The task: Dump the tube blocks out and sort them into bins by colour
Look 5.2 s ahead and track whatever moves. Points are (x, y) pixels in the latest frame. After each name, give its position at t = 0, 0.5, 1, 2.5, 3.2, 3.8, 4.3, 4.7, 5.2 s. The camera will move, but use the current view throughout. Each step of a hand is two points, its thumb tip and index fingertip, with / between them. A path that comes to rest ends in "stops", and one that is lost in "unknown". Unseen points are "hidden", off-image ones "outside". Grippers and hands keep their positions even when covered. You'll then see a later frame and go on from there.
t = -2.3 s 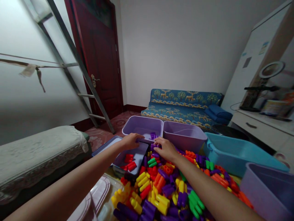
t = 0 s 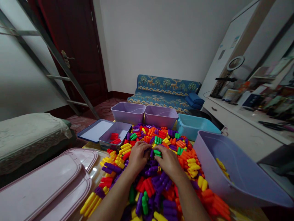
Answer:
green tube block: (158, 152) (158, 149) (160, 142) hidden hidden hidden hidden hidden hidden
left hand: (148, 151)/(153, 147) (147, 154)/(154, 145) (151, 154)/(150, 135) (161, 141)/(164, 136) (163, 139)/(164, 131) (157, 149)/(160, 145) stops
right hand: (157, 156)/(154, 149) (156, 151)/(151, 143) (159, 146)/(160, 136) (166, 143)/(166, 139) (170, 136)/(170, 131) (163, 150)/(163, 145) (163, 152)/(164, 146) (161, 151)/(161, 143) (160, 150)/(159, 145)

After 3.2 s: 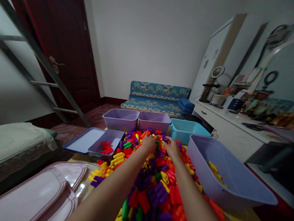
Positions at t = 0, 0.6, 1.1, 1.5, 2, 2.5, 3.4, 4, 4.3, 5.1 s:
purple tube block: hidden (158, 156) (158, 156) (156, 155) (156, 155) (156, 155) (157, 155) (156, 152) (154, 151) (151, 149)
left hand: (157, 145)/(158, 137) (151, 157)/(154, 152) (149, 160)/(153, 152) (150, 158)/(153, 151) (150, 158)/(152, 151) (148, 156)/(151, 150) (151, 158)/(152, 151) (146, 150)/(150, 147) (147, 149)/(149, 146) (147, 148)/(149, 144)
right hand: (164, 142)/(164, 137) (157, 157)/(157, 151) (157, 159)/(159, 153) (156, 158)/(155, 150) (155, 157)/(154, 152) (154, 157)/(153, 151) (155, 157)/(153, 151) (153, 155)/(151, 148) (151, 153)/(149, 148) (152, 149)/(151, 149)

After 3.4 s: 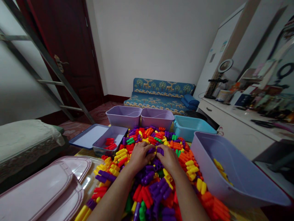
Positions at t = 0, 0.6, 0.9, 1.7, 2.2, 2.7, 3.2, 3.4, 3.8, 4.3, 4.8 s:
purple tube block: (160, 151) (158, 149) (157, 147) (153, 145) stops
left hand: (154, 154)/(155, 147) (149, 146)/(153, 143) (150, 145)/(152, 142) (150, 144)/(152, 140) (152, 145)/(153, 141) (151, 145)/(152, 142) (151, 144)/(151, 144) (150, 144)/(150, 144) (150, 145)/(151, 144) (150, 144)/(150, 144) (148, 144)/(150, 142)
right hand: (158, 153)/(156, 147) (156, 151)/(154, 144) (154, 149)/(152, 144) (155, 145)/(154, 145) (155, 145)/(155, 143) (157, 144)/(158, 142) (157, 145)/(158, 143) (156, 146)/(156, 141) (155, 146)/(154, 140) (154, 146)/(154, 140) (157, 147)/(156, 141)

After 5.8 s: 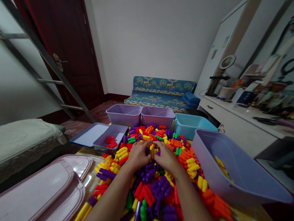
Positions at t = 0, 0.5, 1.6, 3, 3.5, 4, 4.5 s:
yellow tube block: (153, 149) (154, 153) (154, 144) hidden hidden hidden hidden
yellow tube block: hidden hidden hidden (152, 160) (154, 149) (153, 142) (153, 143)
left hand: (149, 154)/(153, 142) (149, 152)/(153, 148) (149, 142)/(151, 142) (146, 142)/(148, 140) (148, 142)/(150, 142) (153, 145)/(153, 140) (152, 144)/(153, 148)
right hand: (157, 154)/(153, 143) (157, 154)/(153, 150) (157, 142)/(156, 140) (156, 158)/(153, 153) (156, 145)/(153, 148) (157, 144)/(155, 140) (155, 146)/(153, 139)

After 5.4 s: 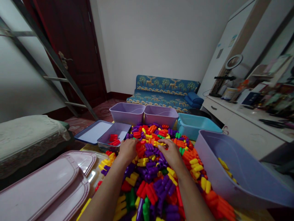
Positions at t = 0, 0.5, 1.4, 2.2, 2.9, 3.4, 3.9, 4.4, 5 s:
yellow tube block: (160, 144) (161, 144) (160, 144) (152, 144) (155, 145) (157, 144) (177, 131) hidden hidden
red tube block: hidden (134, 131) hidden (122, 134) stops
left hand: (135, 149)/(140, 145) (137, 134)/(135, 128) (134, 141)/(134, 137) (154, 148)/(153, 139) (147, 149)/(147, 148) (139, 160)/(142, 161) (155, 156)/(158, 139) (156, 156)/(162, 149) (156, 156)/(161, 148)
right hand: (159, 145)/(157, 142) (159, 145)/(157, 143) (158, 146)/(156, 143) (155, 147)/(154, 141) (157, 147)/(156, 141) (159, 147)/(158, 141) (177, 135)/(178, 133) (205, 137)/(204, 135) (171, 145)/(174, 139)

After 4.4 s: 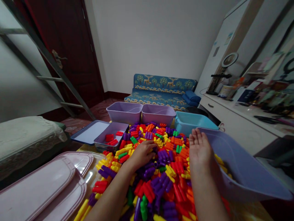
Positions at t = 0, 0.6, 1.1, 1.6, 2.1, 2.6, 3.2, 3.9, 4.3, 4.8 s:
left hand: (153, 154)/(159, 147) (154, 154)/(159, 146) (152, 154)/(155, 140) (152, 148)/(156, 144) (124, 138)/(123, 138) (126, 143)/(123, 144) (132, 150)/(131, 144) (118, 133)/(115, 130) (119, 132)/(119, 128) (147, 153)/(151, 140)
right hand: (201, 134)/(201, 132) (168, 143)/(172, 137) (161, 147)/(162, 135) (158, 145)/(160, 134) (158, 146)/(160, 136) (158, 147)/(159, 136) (157, 147)/(159, 136) (158, 147)/(159, 136) (157, 147)/(159, 136) (155, 150)/(154, 139)

